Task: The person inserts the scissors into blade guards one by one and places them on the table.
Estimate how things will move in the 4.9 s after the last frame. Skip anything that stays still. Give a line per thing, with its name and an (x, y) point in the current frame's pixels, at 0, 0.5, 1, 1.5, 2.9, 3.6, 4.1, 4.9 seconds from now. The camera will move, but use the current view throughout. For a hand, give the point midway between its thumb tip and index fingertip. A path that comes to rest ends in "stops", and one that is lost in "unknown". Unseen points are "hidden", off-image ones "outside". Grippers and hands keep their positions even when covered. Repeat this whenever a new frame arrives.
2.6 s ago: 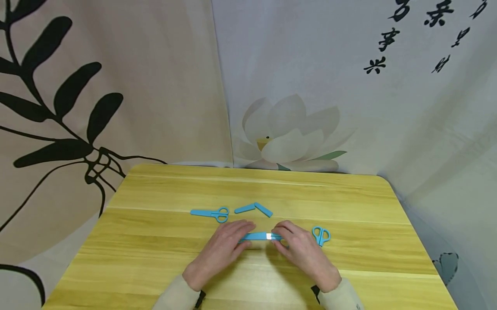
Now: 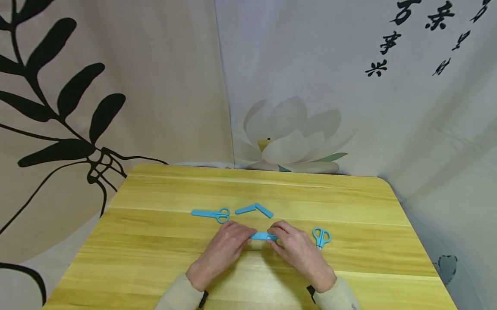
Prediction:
blue-handled scissors: (272, 237) (272, 238) (271, 239) (268, 239) (226, 235) (209, 235) stops
blue blade guard: (256, 236) (257, 237) (257, 238) (254, 239) (208, 234) (196, 234) (191, 232) (191, 232)
left hand: (250, 236) (250, 237) (250, 239) (250, 240) (205, 235) (193, 234) (192, 231) (176, 239)
right hand: (264, 237) (263, 238) (263, 240) (260, 240) (272, 235) (274, 235) (257, 238) (225, 240)

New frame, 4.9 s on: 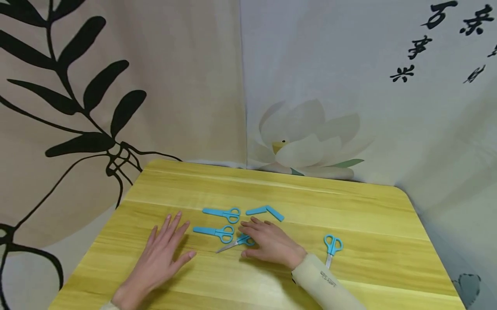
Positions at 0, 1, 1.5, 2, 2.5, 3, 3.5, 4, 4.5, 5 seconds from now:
blue-handled scissors: (238, 242) (258, 252) (279, 253) (296, 252) (300, 253) (302, 254) (299, 253) (301, 251) (300, 249) (299, 247)
left hand: (187, 236) (203, 238) (224, 226) (248, 213) (258, 209) (257, 214) (258, 215) (255, 213) (251, 214) (248, 220)
right hand: (236, 240) (255, 251) (274, 254) (290, 252) (295, 254) (296, 255) (293, 254) (294, 252) (293, 249) (294, 247)

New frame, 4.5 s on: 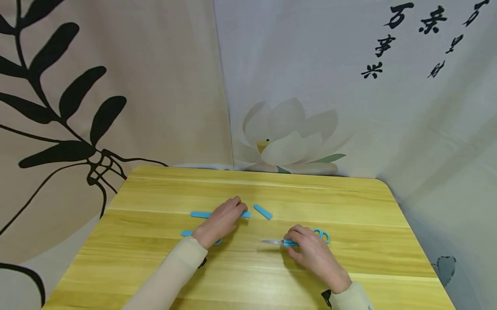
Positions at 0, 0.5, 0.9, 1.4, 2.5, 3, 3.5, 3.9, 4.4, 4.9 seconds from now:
blue-handled scissors: (285, 243) (284, 241) (281, 237) (278, 233) (270, 232) stops
blue blade guard: (245, 215) (243, 219) (243, 222) (242, 225) (242, 229) (242, 230) (246, 230) (249, 231) stops
left hand: (238, 214) (235, 219) (237, 222) (236, 224) (237, 228) (237, 230) (241, 230) (244, 232) stops
right hand: (280, 244) (281, 242) (279, 240) (276, 234) (267, 234) (265, 234) stops

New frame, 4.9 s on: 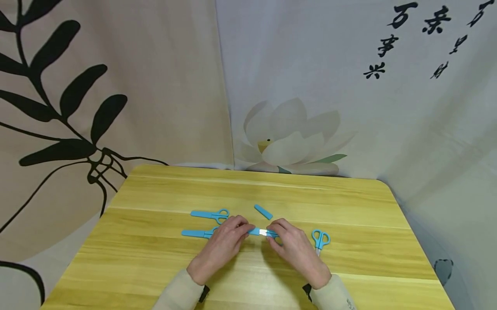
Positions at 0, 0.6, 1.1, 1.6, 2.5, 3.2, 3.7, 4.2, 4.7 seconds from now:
blue-handled scissors: (269, 233) (269, 233) (269, 234) (270, 234) (270, 233) (263, 225) (262, 227) (260, 227) (255, 227)
blue blade guard: (253, 232) (254, 231) (254, 233) (252, 232) (249, 232) (242, 221) (242, 223) stops
left hand: (247, 231) (248, 231) (248, 232) (248, 232) (240, 231) (237, 223) (238, 224) (239, 225) (242, 228)
right hand: (262, 235) (262, 235) (261, 236) (261, 235) (262, 235) (256, 228) (255, 229) (253, 228) (248, 229)

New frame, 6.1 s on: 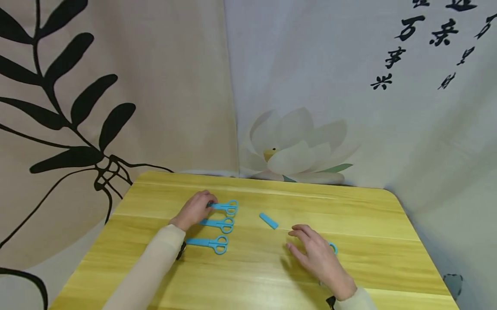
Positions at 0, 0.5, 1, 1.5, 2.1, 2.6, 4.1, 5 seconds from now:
blue-handled scissors: (333, 250) (333, 250) (333, 250) (329, 259) (328, 260) (329, 259) (327, 258) (302, 242)
blue blade guard: (269, 220) (269, 220) (269, 220) (269, 220) (269, 220) (269, 220) (271, 226) (257, 232)
left hand: (211, 207) (211, 205) (245, 205) (258, 214) (254, 214) (268, 221) (263, 224) (252, 232)
right hand: (283, 240) (290, 240) (309, 242) (316, 257) (321, 261) (321, 262) (321, 261) (297, 243)

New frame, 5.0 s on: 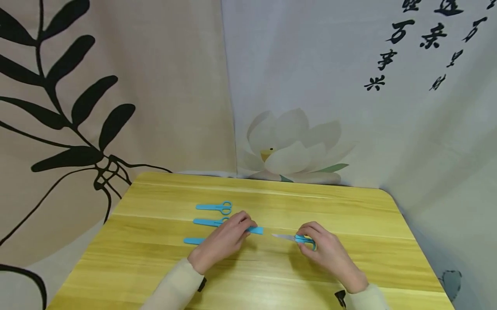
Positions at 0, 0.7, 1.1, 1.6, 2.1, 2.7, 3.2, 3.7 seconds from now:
blue-handled scissors: (297, 239) (284, 237) (282, 237) (281, 237) (280, 238) (278, 239) (274, 239) (271, 240)
right hand: (294, 241) (281, 239) (279, 240) (278, 240) (276, 241) (273, 241) (270, 241) (266, 242)

